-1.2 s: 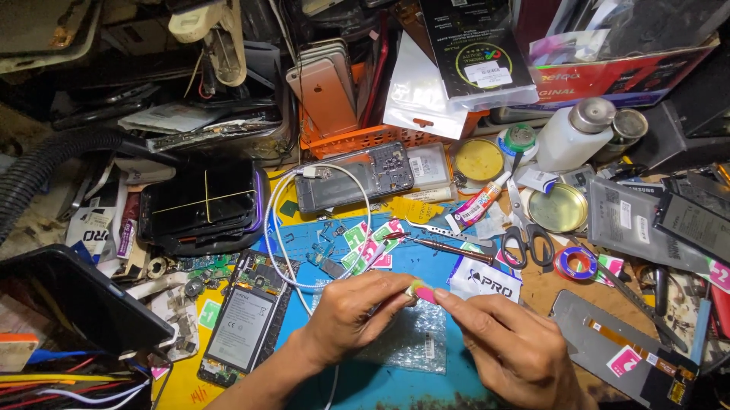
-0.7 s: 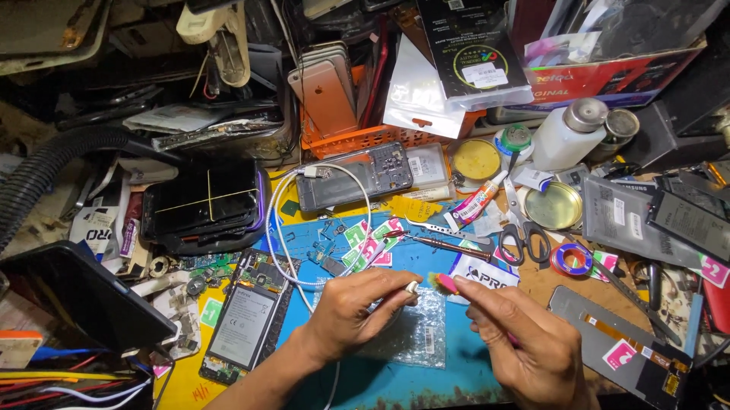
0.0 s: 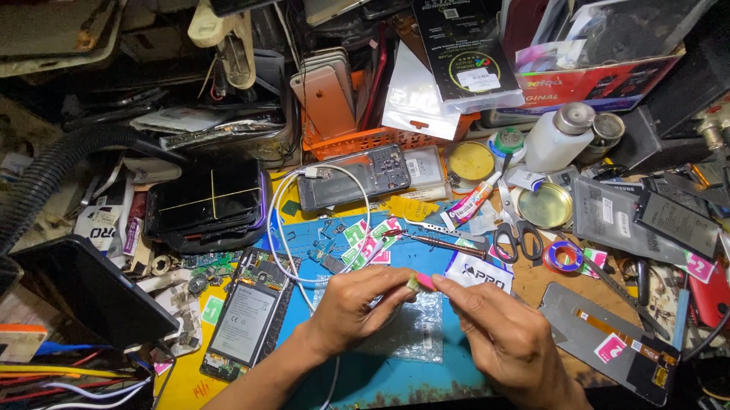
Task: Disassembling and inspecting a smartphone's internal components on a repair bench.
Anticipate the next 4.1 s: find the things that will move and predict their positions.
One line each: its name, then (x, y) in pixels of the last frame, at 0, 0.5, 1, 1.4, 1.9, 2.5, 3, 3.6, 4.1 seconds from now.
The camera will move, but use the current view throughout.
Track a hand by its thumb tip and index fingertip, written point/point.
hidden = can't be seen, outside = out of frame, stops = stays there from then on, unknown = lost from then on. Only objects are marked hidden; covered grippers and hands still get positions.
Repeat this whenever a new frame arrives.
pink and orange toothbrush: (428, 282) (445, 290) (427, 290) (440, 284) (422, 288) (439, 304) (421, 288) (428, 288) (432, 296)
right hand: (456, 310)/(438, 277) (468, 322)/(456, 292) (458, 316)/(433, 289) (460, 315)/(451, 286) (446, 318)/(428, 288) (464, 333)/(446, 300) (445, 315)/(427, 287) (450, 318)/(437, 286) (455, 325)/(441, 298)

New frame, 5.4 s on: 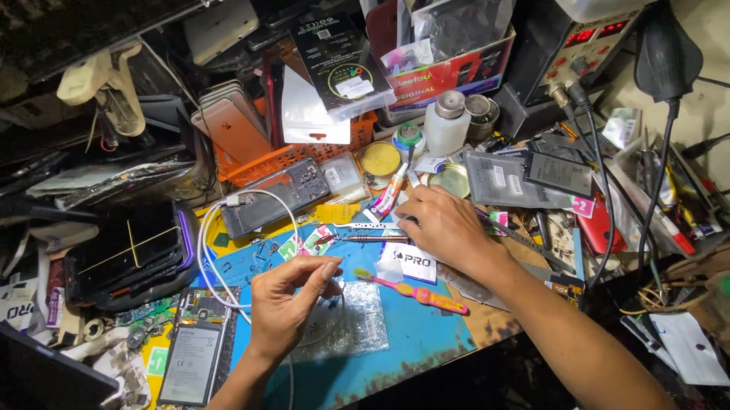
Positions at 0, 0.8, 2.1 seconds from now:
white USB cable: (234, 304) (272, 299) (285, 206)
left hand: (332, 269)/(341, 263) (355, 280)/(369, 284) (341, 276)/(340, 278)
right hand: (401, 220)/(400, 215) (394, 275)/(388, 273) (665, 223)/(668, 199)

